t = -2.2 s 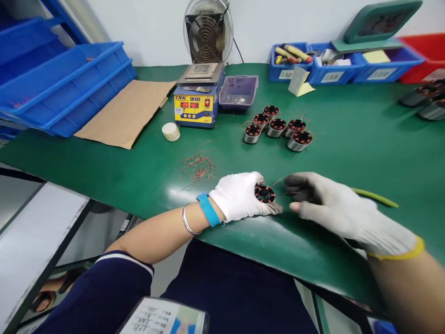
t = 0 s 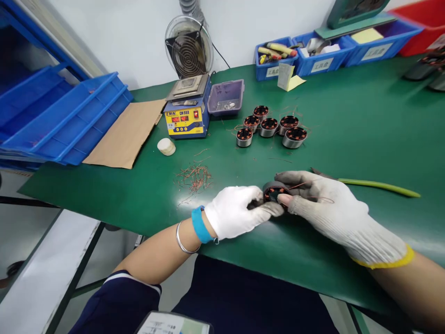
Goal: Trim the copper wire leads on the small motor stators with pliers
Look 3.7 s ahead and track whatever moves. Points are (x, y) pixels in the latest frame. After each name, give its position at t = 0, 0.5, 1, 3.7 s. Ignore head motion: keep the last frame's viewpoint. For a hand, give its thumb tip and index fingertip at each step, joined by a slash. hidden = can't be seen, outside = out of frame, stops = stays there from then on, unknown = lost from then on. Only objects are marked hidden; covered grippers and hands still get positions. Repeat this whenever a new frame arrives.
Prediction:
small copper-wound motor stator: (274, 194) (271, 201) (257, 211) (248, 200)
left hand: (275, 209)/(262, 208) (269, 199)/(245, 172) (269, 218)/(256, 204) (257, 199)/(253, 191)
right hand: (272, 196)/(272, 179) (271, 193)/(268, 188) (276, 191)/(285, 203) unknown

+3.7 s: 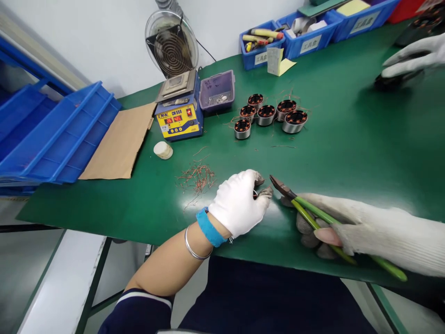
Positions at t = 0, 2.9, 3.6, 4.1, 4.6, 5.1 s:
small copper-wound motor stator: (256, 193) (259, 188) (255, 186) (243, 198) (425, 89) hidden
left hand: (265, 191)/(259, 183) (267, 189)/(267, 194) (270, 183)/(267, 187) (240, 147)/(235, 152) (266, 161)/(250, 157) (267, 173)/(256, 161)

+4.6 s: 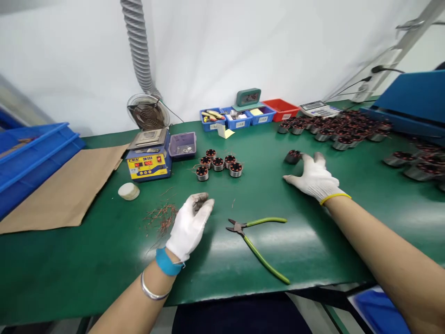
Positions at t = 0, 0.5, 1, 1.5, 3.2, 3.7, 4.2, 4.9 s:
small copper-wound motor stator: (236, 169) (235, 170) (236, 173) (217, 231) (225, 225) (231, 227) (218, 226) (226, 223)
left hand: (216, 200)/(208, 196) (221, 208)/(214, 199) (220, 211)/(207, 192) (223, 248)/(220, 198) (241, 240)/(229, 198) (238, 237)/(236, 200) (241, 234)/(220, 181) (235, 228)/(226, 211)
right hand: (284, 173)/(298, 159) (234, 173)/(239, 169) (233, 178)/(240, 177) (251, 228)/(246, 201) unknown

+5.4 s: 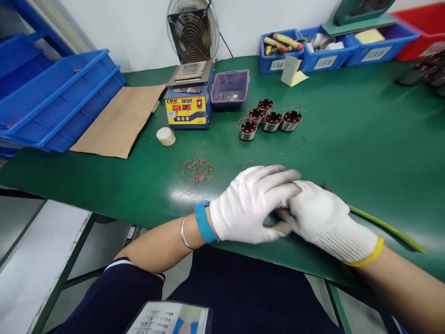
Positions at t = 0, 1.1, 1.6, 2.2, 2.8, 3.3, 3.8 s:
small copper-wound motor stator: (280, 217) (263, 198) (267, 199) (267, 199) (260, 194) (256, 200) (261, 198)
left hand: (286, 219)/(291, 193) (276, 215)/(269, 194) (280, 215)/(268, 194) (270, 202)/(268, 193) (269, 196)/(266, 201) (255, 216)/(260, 189) (262, 210)/(264, 191)
right hand: (276, 199)/(275, 197) (286, 214)/(275, 214) (272, 191)/(285, 207) (275, 190)/(281, 203) (271, 209)/(277, 216) (275, 201)/(264, 191) (276, 202)/(272, 198)

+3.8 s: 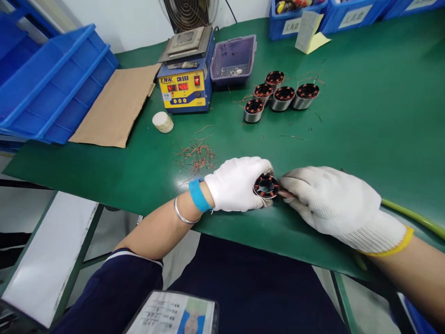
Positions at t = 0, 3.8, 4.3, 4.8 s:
left hand: (267, 198)/(269, 178) (284, 189)/(280, 172) (287, 181)/(266, 158) (283, 205)/(272, 177)
right hand: (283, 190)/(279, 186) (292, 175)/(294, 143) unknown

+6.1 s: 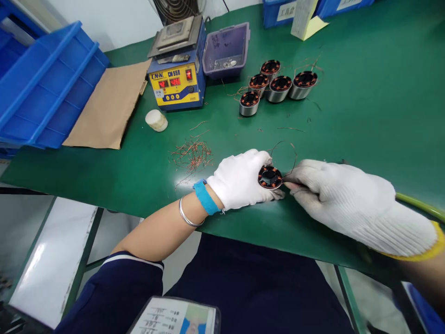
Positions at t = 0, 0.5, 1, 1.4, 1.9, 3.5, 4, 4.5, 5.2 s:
small copper-wound motor stator: (270, 177) (290, 169) (287, 184) (293, 211) (266, 181) (273, 182) (276, 183) (292, 189) (290, 195)
left hand: (284, 195)/(268, 169) (280, 193)/(290, 159) unknown
right hand: (288, 182)/(288, 187) (307, 182)/(307, 189) (309, 181)/(315, 190) (303, 190)/(305, 198) (311, 175)/(307, 171) (288, 185)/(292, 192) (295, 184)/(296, 190) (296, 188)/(312, 196) (291, 186)/(301, 195)

